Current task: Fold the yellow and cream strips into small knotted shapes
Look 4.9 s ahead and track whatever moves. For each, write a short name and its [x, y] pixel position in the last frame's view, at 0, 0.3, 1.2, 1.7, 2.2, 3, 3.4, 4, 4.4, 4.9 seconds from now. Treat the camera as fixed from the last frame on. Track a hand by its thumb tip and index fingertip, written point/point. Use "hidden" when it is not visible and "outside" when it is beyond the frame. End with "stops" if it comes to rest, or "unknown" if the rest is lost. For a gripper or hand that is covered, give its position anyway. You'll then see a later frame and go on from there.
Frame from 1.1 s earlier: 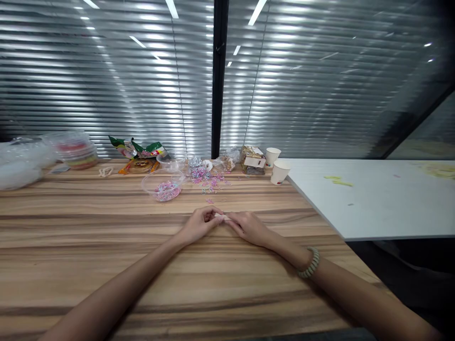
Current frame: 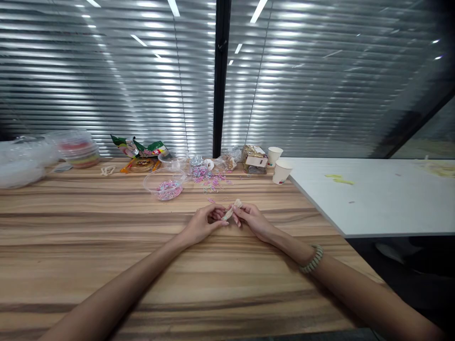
cream strip: [232, 210] [234, 214] [234, 210] [234, 214] [234, 211] [230, 210] [229, 217] [228, 220] [224, 217] [224, 215]
left hand: [227, 222]/[227, 213] [216, 214]/[215, 202] [221, 214]/[220, 217] [228, 221]/[226, 223] [225, 216]/[226, 221] [221, 211]/[226, 207] [229, 221]/[230, 213] [229, 222]/[233, 219] [224, 215]/[224, 214] [225, 216]/[225, 216]
right hand: [232, 208]/[233, 219] [233, 205]/[234, 217] [226, 221]/[226, 216] [226, 220]/[232, 223] [226, 216]/[234, 221] [227, 215]/[225, 218] [226, 220]/[221, 221] [227, 224]/[219, 221] [226, 221]/[219, 216] [230, 220]/[222, 219]

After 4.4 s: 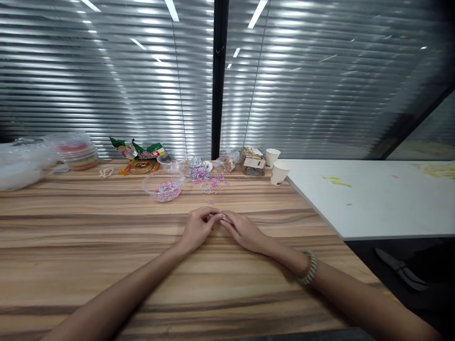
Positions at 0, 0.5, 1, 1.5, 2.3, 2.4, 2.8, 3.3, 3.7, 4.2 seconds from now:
left hand: [222, 215]/[223, 215] [223, 217]/[223, 217] [226, 219]/[225, 217] [226, 218]/[228, 227] [225, 216]/[226, 226] [223, 214]/[223, 225] [222, 214]/[222, 222] [223, 214]/[220, 222] [221, 214]/[220, 220] [224, 216]/[223, 214]
right hand: [224, 222]/[217, 217] [228, 221]/[220, 220] [230, 220]/[224, 221] [231, 216]/[225, 218] [230, 214]/[226, 218] [230, 216]/[225, 218] [228, 220]/[223, 222] stops

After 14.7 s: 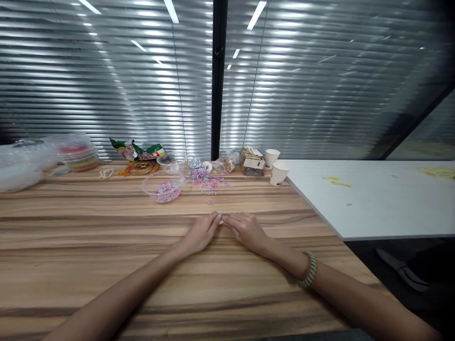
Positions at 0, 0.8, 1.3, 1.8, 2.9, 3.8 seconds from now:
left hand: [221, 217]/[220, 228] [221, 218]/[221, 228] [222, 217]/[222, 228] [221, 214]/[216, 227] [222, 220]/[221, 224] [219, 217]/[220, 213]

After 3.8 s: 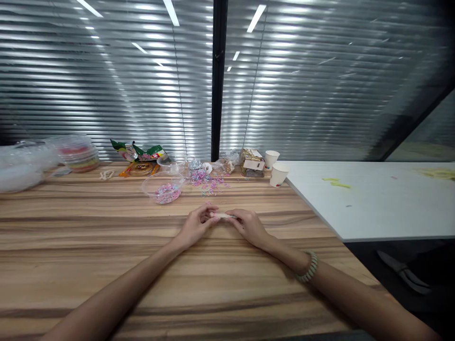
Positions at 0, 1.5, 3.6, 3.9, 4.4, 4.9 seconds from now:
cream strip: [222, 216] outside hidden hidden hidden hidden
yellow strip: [331, 179] [331, 179] [320, 183] [290, 196] [221, 200] [220, 208]
left hand: [219, 218]/[219, 214] [43, 212]/[40, 202] [210, 203]/[210, 200] [210, 202]/[209, 203] [213, 207]/[215, 208] [218, 206]/[219, 209]
right hand: [228, 219]/[223, 217] [225, 218]/[219, 220] [329, 187]/[321, 186] [297, 200]/[289, 200] [221, 202]/[218, 209] [220, 205]/[215, 209]

